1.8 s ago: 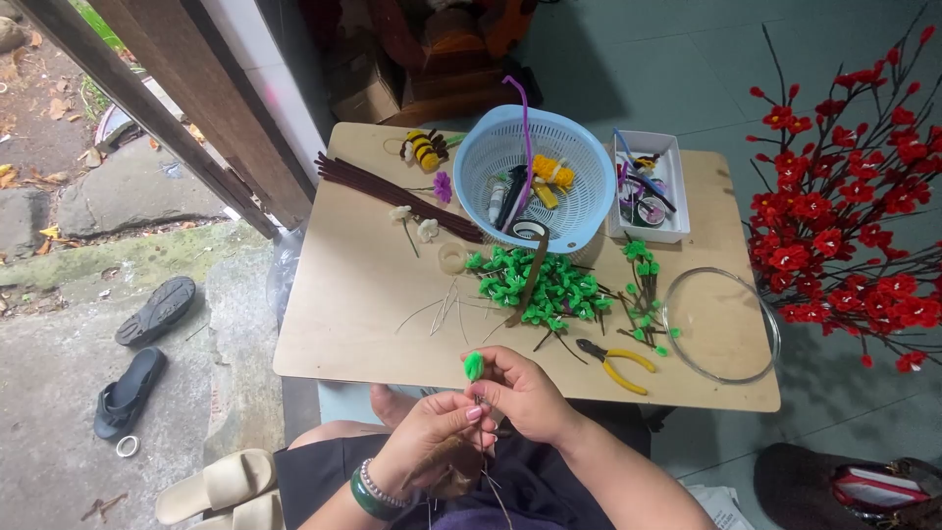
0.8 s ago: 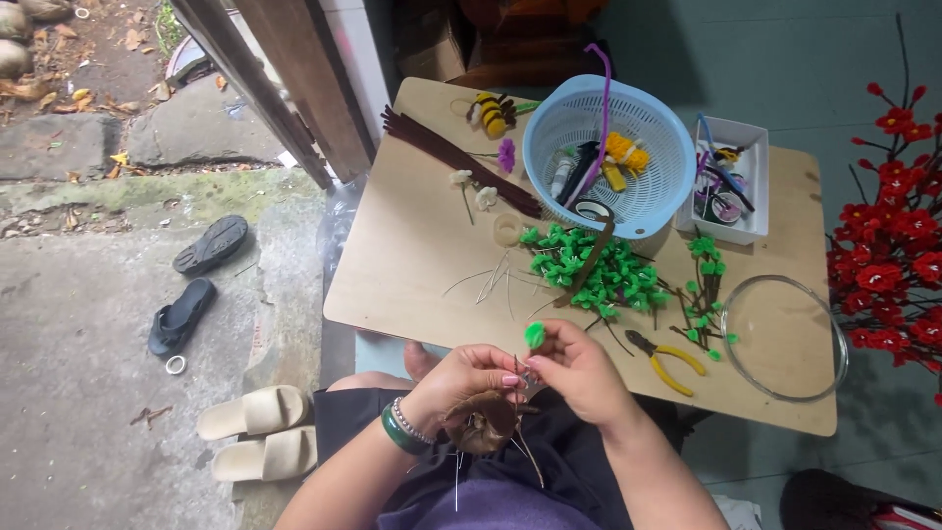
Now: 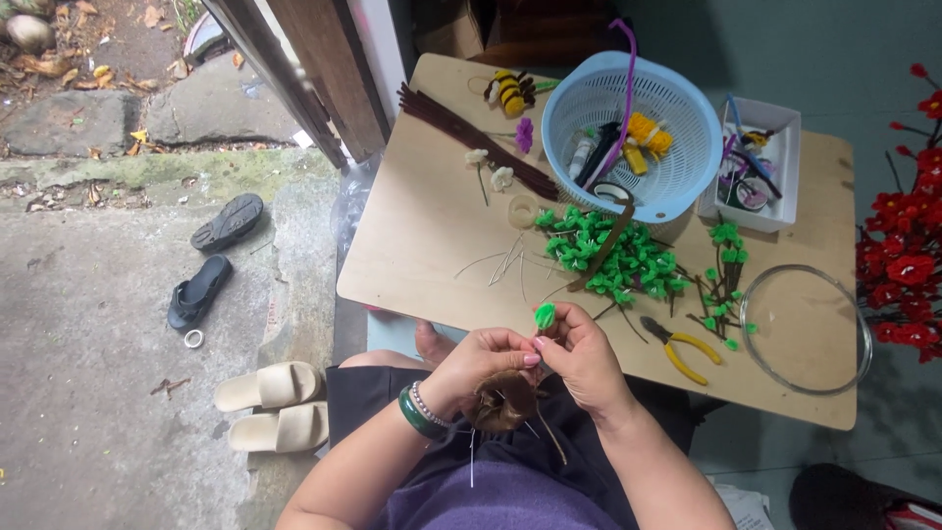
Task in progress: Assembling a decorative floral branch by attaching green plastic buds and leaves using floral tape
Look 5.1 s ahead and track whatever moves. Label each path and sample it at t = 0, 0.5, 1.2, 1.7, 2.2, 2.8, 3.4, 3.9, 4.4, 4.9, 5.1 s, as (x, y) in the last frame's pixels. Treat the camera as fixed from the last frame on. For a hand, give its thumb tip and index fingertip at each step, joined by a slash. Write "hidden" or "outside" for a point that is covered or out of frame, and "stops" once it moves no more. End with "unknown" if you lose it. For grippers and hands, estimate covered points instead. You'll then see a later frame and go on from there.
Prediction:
brown tape-wrapped branch with wires: (500, 400) (490, 404) (487, 410) (489, 401) (489, 392) (370, 438) (421, 484) (546, 481) (526, 500) (499, 527) outside
large green bud on stem: (545, 315) (536, 314) (492, 353) (495, 339) (482, 332) (282, 395) (412, 357) (622, 417) (605, 411) (590, 452) (577, 436)
left hand: (539, 360)/(537, 352) (478, 396)/(483, 370) (482, 383)/(473, 379) (489, 375)/(475, 364) (482, 364)/(477, 353) (316, 417)/(317, 404) (405, 422)/(413, 392) (578, 441)/(586, 418) (563, 471)/(567, 441) (550, 499)/(542, 455) (544, 508)/(533, 463)
right hand: (535, 340)/(538, 310) (526, 340)/(533, 317) (493, 375)/(491, 342) (491, 361)/(496, 327) (483, 353)/(487, 321) (553, 367)/(557, 344) (463, 438)/(461, 408) (597, 441)/(605, 425) (577, 439)/(578, 420) (560, 478)/(562, 456) (543, 467)/(539, 446)

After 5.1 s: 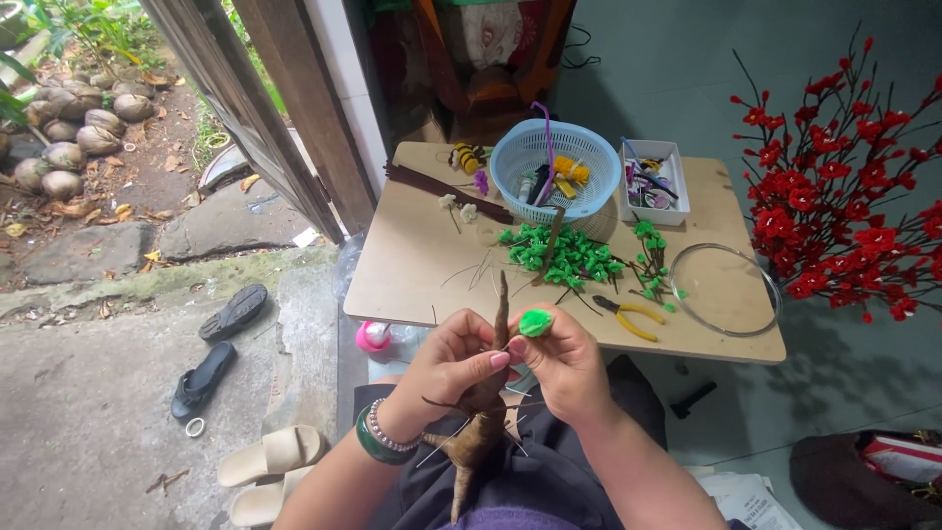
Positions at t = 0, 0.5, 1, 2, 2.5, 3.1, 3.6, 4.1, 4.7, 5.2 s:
brown tape-wrapped branch with wires: (484, 400) (473, 384) (452, 337) (519, 349) (509, 365) (505, 377) (506, 392) (509, 396) (483, 384) (496, 393)
large green bud on stem: (534, 322) (508, 305) (530, 308) stops
small green bud on stem: hidden hidden hidden (641, 235) (675, 223) (544, 323) (543, 330) (538, 341) (510, 311) (512, 315)
left hand: (515, 365)/(506, 345) (490, 342)/(480, 326) (433, 299)/(427, 288) (525, 329)/(521, 333) (552, 337)/(551, 334) (538, 342)/(539, 343) (536, 358)/(542, 358) (538, 371)/(535, 375) (517, 341)/(515, 349) (519, 346)/(522, 350)
right hand: (512, 342)/(508, 330) (491, 323)/(491, 313) (549, 308)/(542, 305) (643, 237)/(644, 243) (674, 228)/(678, 226) (545, 333)/(554, 321) (543, 341)/(557, 336) (636, 278)/(638, 275) (552, 279)/(542, 280) (558, 214)/(553, 220)

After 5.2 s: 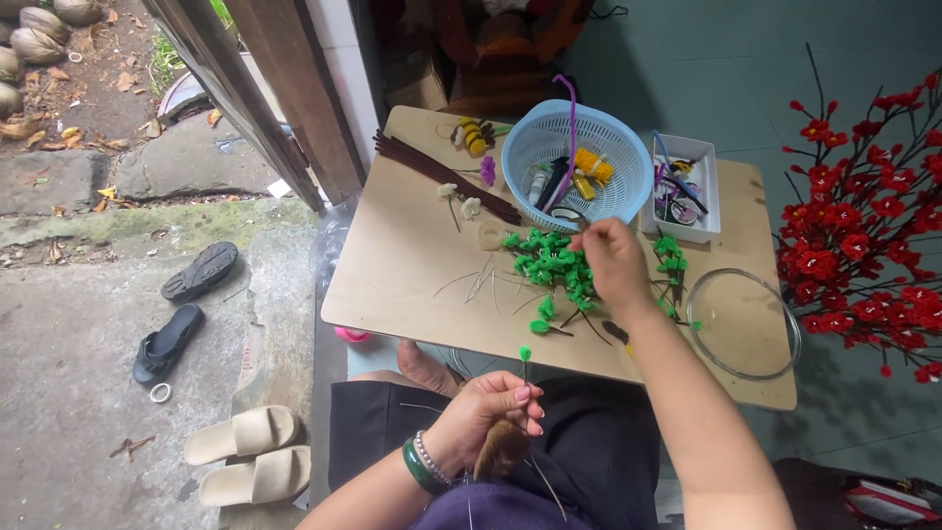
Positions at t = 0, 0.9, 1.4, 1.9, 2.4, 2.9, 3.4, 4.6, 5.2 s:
brown tape-wrapped branch with wires: (500, 446) (488, 440) (463, 408) (339, 452) (345, 353) (303, 374) (312, 406) (536, 508) (461, 514)
small green bud on stem: (524, 353) (500, 354) (440, 308) (283, 317) (346, 215) (303, 249) (320, 284) (581, 404) (495, 418)
roll of brown floral tape: (565, 215) (574, 217) (604, 212) (576, 204) (592, 208) (570, 210) (611, 165) hidden (528, 474)
left hand: (529, 392)/(533, 397) (516, 389)/(514, 396) (461, 344)/(470, 348) (342, 372)/(357, 372) (373, 282)/(375, 291) (335, 305)/(336, 318) (341, 341)/(332, 350) (583, 455)/(598, 462) (500, 470)/(511, 444)
right hand: (586, 234)/(580, 240) (639, 157)/(636, 155) (686, 72)/(679, 75) (693, 64)/(692, 57) (578, 178)/(590, 190) (562, 196)/(565, 202) (613, 162)/(612, 164) (627, 465)/(619, 465) (536, 465)/(526, 459)

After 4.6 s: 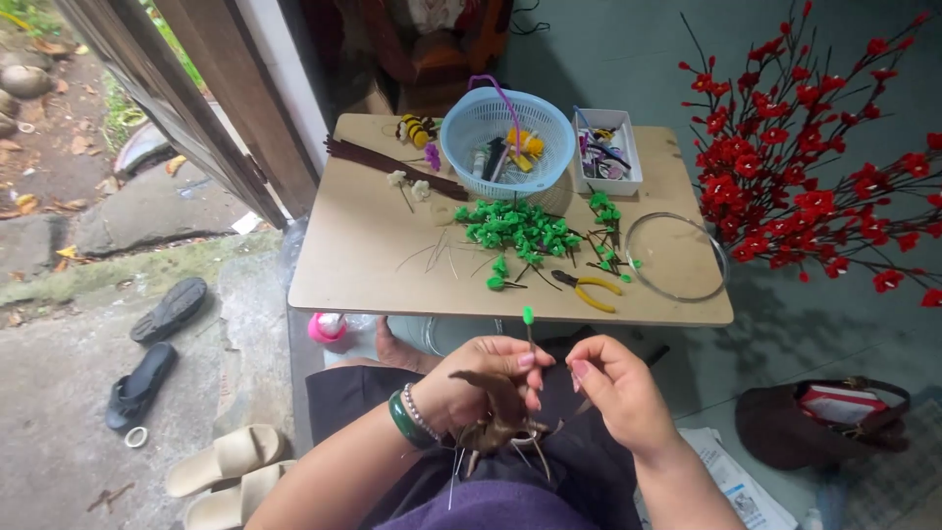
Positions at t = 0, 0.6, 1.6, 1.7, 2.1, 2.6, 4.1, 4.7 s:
brown tape-wrapped branch with wires: (500, 412) (439, 447) (450, 451) (449, 452) (448, 452) (453, 462) stops
small green bud on stem: (527, 315) (460, 357) (483, 400) (481, 403) (483, 407) (493, 423) (481, 415) (494, 427)
roll of brown floral tape: hidden (499, 406) (482, 415) stops
left hand: (535, 359)/(549, 362) (470, 400)/(479, 380) (484, 442)/(481, 432) (484, 445)/(480, 432) (484, 450)/(484, 444) (492, 462)/(484, 447) (484, 457)/(476, 451) (484, 458)/(488, 459)
right hand: (576, 363)/(570, 366) (503, 392)/(493, 389) (498, 434)/(506, 420) (504, 432)/(514, 417) (487, 438)/(500, 432) (490, 454)/(501, 433) (491, 450)/(495, 420) (496, 458)/(502, 426)

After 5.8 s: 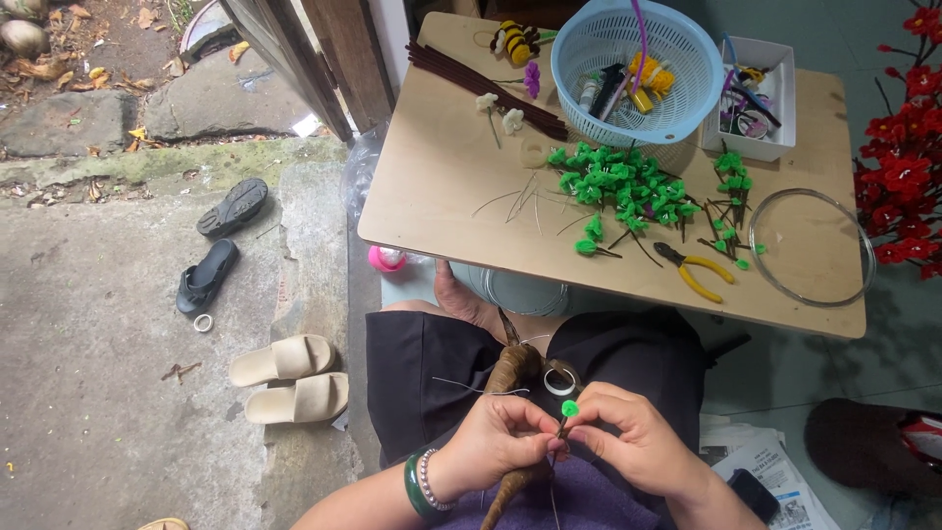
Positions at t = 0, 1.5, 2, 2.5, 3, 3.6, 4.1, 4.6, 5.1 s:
brown tape-wrapped branch with wires: (515, 434) (519, 437) (514, 426) (512, 427) (514, 431) (516, 429) (515, 418) (453, 345) (439, 344)
small green bud on stem: (568, 408) (578, 412) (558, 409) (558, 410) (568, 416) (581, 420) (572, 378) (474, 258) (494, 273)
roll of brown floral tape: (559, 380) (587, 402) (581, 400) (583, 400) (585, 400) (582, 405) (579, 408) hidden hidden
left hand: (558, 443)/(554, 439) (567, 448)/(568, 443) (554, 444)/(558, 436) (551, 444)/(553, 438) (558, 450)/(558, 444) (566, 451)/(564, 448) (548, 401)/(556, 406) (476, 480)/(470, 448) (444, 370)/(417, 380)
right hand: (569, 432)/(568, 433) (608, 467)/(602, 456) (599, 374)/(592, 377) (548, 448)/(553, 432) (567, 430)/(590, 453) (573, 436)/(551, 406) (564, 393)/(557, 404) (470, 284)/(469, 285) (482, 301)/(482, 302)

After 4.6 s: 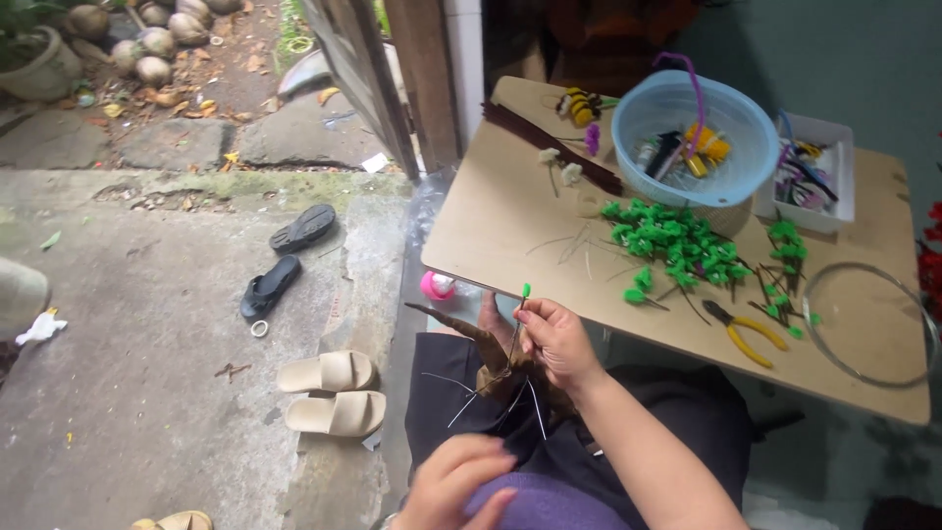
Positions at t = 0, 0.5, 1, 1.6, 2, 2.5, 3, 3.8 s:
brown tape-wrapped branch with wires: (497, 368) (489, 361) (584, 385) (581, 388) (465, 354) (460, 359) (467, 358) (470, 350)
small green bud on stem: (525, 290) (545, 303) (700, 360) (716, 364) (553, 317) (543, 326) (555, 344) (543, 315)
left hand: (512, 491)/(509, 461) (491, 385)/(469, 388) (568, 415)/(575, 416) (559, 448)/(581, 419) (469, 407)/(450, 388) (509, 372)/(511, 354) (511, 366)/(515, 354) (499, 335)/(503, 329)
right hand: (519, 313)/(518, 314) (531, 327)/(531, 329) (663, 380)/(651, 382) (672, 386)/(660, 386) (529, 339)/(530, 351) (523, 348)/(525, 353) (526, 372)/(528, 377) (524, 403)/(527, 414)

